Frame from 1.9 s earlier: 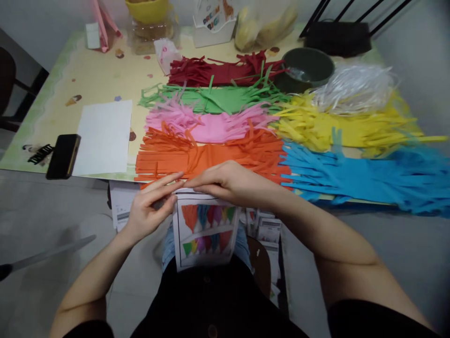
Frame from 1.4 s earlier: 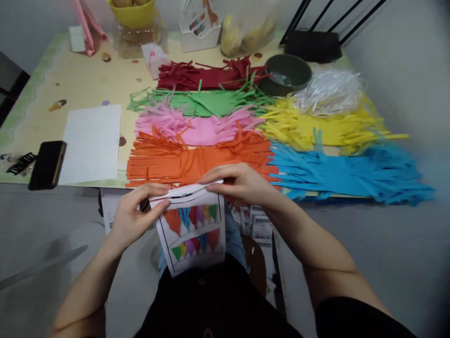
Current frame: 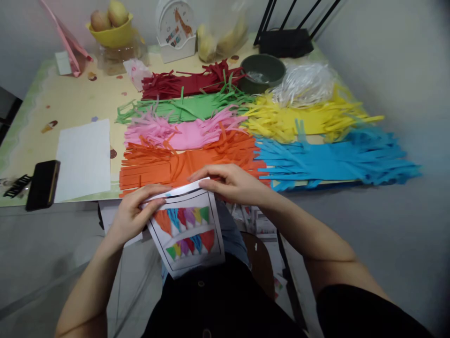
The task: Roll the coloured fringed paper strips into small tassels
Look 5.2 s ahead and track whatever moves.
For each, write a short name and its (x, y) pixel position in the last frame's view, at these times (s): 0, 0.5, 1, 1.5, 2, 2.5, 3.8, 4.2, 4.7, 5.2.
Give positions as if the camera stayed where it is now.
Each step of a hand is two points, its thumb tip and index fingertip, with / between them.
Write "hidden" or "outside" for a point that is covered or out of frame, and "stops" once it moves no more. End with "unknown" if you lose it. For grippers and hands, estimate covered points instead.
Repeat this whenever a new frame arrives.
packet with printed tassel garland picture: (188, 230) (188, 233) (188, 232) (189, 235) (190, 234) (187, 232) (194, 232) (192, 232) (192, 237) (195, 238)
left hand: (164, 200)/(170, 191) (172, 206)/(171, 190) (175, 208)/(172, 192) (176, 211)/(172, 196) (175, 211)/(170, 198) (164, 209)/(165, 198) (181, 197)/(182, 188) (180, 200)/(181, 189) (178, 203)/(190, 194) (181, 200)/(190, 199)
right hand: (197, 186)/(191, 187) (190, 180)/(191, 189) (184, 194)/(180, 191) (188, 196)/(173, 196) (194, 191)/(177, 193) (203, 199)/(188, 186) (206, 180)/(197, 189) (204, 183)/(195, 191) (206, 192)/(190, 193) (199, 197)/(185, 198)

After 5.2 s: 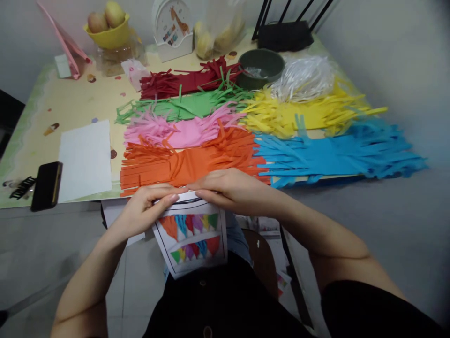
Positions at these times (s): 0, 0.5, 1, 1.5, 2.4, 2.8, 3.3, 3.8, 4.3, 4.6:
packet with printed tassel garland picture: (193, 235) (189, 235) (179, 237) (132, 251) (118, 226) (116, 224) (119, 224) (121, 224) (166, 219) (166, 218)
left hand: (179, 198)/(188, 197) (171, 200)/(177, 199) (160, 210)/(163, 205) (119, 220)/(122, 212) (103, 196)/(108, 195) (103, 195)/(107, 196) (102, 195)/(107, 195) (101, 201)/(107, 197) (149, 198)/(153, 191) (158, 192)/(160, 187)
right hand: (197, 195)/(184, 196) (191, 194)/(179, 197) (191, 203)/(178, 200) (131, 206)/(126, 211) (91, 171)/(91, 173) (92, 170)/(91, 173) (95, 160)/(86, 156) (108, 192)/(90, 173) (165, 185)/(160, 165) (171, 175)/(171, 157)

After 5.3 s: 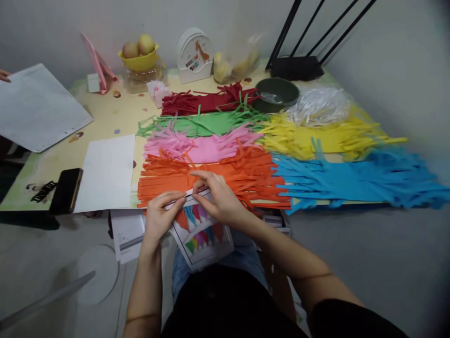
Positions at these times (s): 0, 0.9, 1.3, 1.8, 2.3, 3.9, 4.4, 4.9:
packet with printed tassel garland picture: (200, 230) (198, 244) (196, 248) (178, 224) (196, 181) (319, 267) hidden hidden
left hand: (186, 199)/(188, 197) (188, 214)/(191, 207) (188, 217)/(189, 209) (128, 207)/(122, 199) (185, 182)/(175, 176) (153, 195)/(154, 190) (208, 192)/(209, 182) (214, 196)/(210, 185)
right hand: (196, 195)/(189, 176) (194, 209)/(187, 210) (191, 212)/(186, 213) (210, 236)/(202, 209) (240, 201)/(235, 182) (325, 247)/(315, 255) (227, 193)/(221, 185) (229, 191)/(228, 190)

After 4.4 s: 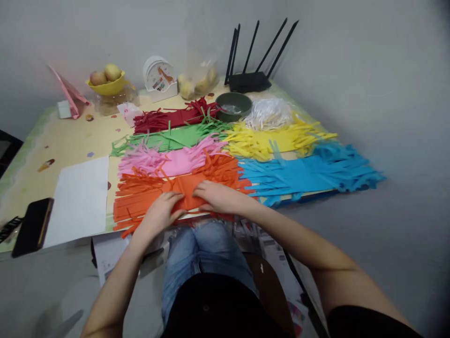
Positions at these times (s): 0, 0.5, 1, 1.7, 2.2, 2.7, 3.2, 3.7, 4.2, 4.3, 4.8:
orange fringed paper strip: (187, 191) (187, 191) (189, 192) (172, 196) (94, 193) (105, 199) (139, 219) (147, 193) (151, 192) (153, 192) (151, 197)
left hand: (182, 206)/(183, 195) (188, 208)/(185, 198) (184, 203)/(183, 201) (167, 192)/(168, 193) (79, 199)/(77, 205) unknown
right hand: (199, 204)/(194, 196) (202, 201)/(201, 200) (200, 201)/(201, 197) (185, 205)/(176, 195) (184, 197)/(177, 184) (165, 203)/(158, 185) (167, 199)/(180, 190) (181, 169)/(174, 167) (191, 166)/(179, 175) (181, 168)/(177, 174) (192, 172)/(174, 177)

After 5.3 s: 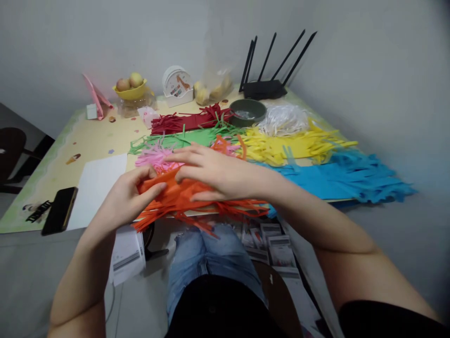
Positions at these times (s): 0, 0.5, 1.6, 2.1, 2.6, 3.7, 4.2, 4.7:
orange fringed paper strip: (172, 188) (178, 186) (178, 182) (185, 186) (180, 183) (178, 191) (180, 189) (180, 194)
left hand: (166, 185)/(154, 191) (165, 194)/(149, 202) (156, 187)/(159, 188) (165, 189)/(160, 195) (168, 190)/(162, 184) (158, 191)/(161, 195) (166, 194)/(165, 195) (161, 197)/(164, 198)
right hand: (192, 184)/(182, 179) (189, 188)/(181, 174) (204, 176)/(196, 179) (203, 181)/(203, 186) (197, 179)/(200, 178) (198, 179)/(195, 186) (195, 182)/(195, 183) (195, 189)/(192, 188)

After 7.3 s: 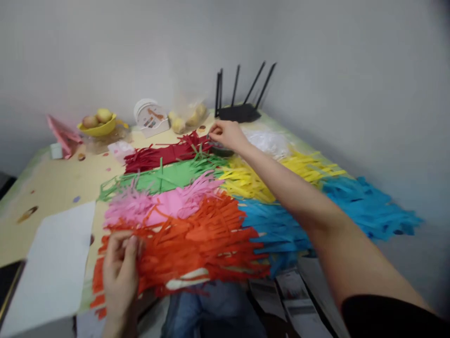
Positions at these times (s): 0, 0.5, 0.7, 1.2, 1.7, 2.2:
orange fringed paper strip: hidden (121, 305) (114, 322) (116, 322) outside outside
right hand: (211, 140)/(210, 139) (125, 298)/(129, 287) (112, 317)/(116, 305) (109, 321)/(120, 300) (122, 333)/(121, 334) (135, 322)/(130, 318)

